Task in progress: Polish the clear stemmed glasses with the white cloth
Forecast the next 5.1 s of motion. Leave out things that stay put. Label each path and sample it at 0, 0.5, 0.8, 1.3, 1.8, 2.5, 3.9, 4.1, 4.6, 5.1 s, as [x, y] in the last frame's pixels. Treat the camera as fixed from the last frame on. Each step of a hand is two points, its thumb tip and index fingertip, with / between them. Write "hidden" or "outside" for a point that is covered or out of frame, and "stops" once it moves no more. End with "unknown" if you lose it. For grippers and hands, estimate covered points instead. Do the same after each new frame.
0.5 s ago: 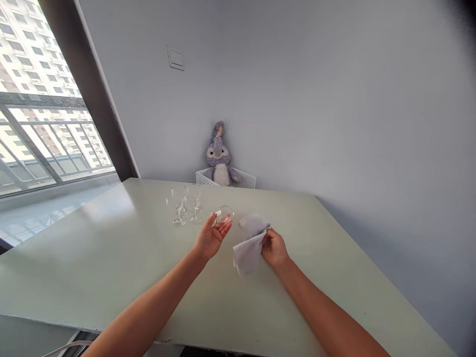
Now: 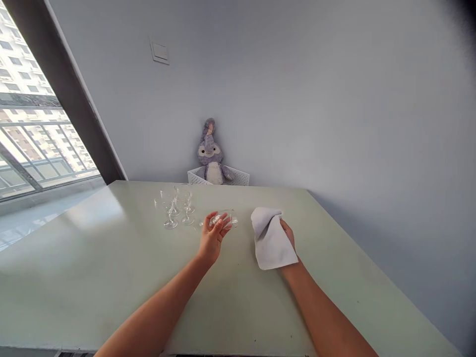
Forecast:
clear stemmed glass: [221, 220] [226, 226] [232, 226] [232, 228] [228, 230] [232, 228] [234, 220] [236, 219] [243, 228] hidden
white cloth: [271, 239] [236, 256] [242, 257] [243, 257] [237, 266] [241, 256] [259, 226] [250, 221] [253, 235] [223, 248]
left hand: [220, 220]/[217, 215] [233, 235]/[229, 223] [235, 237]/[236, 221] [233, 233]/[236, 221] [233, 232]/[237, 226] [235, 236]/[237, 222] [219, 228]/[221, 230] [221, 231]/[220, 235] [237, 241]/[238, 239] unknown
right hand: [274, 219]/[273, 224] [236, 244]/[229, 233] [244, 234]/[239, 236] [242, 236]/[236, 239] [237, 243]/[234, 243] [243, 232]/[236, 236] [260, 224]/[257, 222] [245, 235]/[244, 218] [263, 219]/[257, 228] [236, 239]/[231, 240]

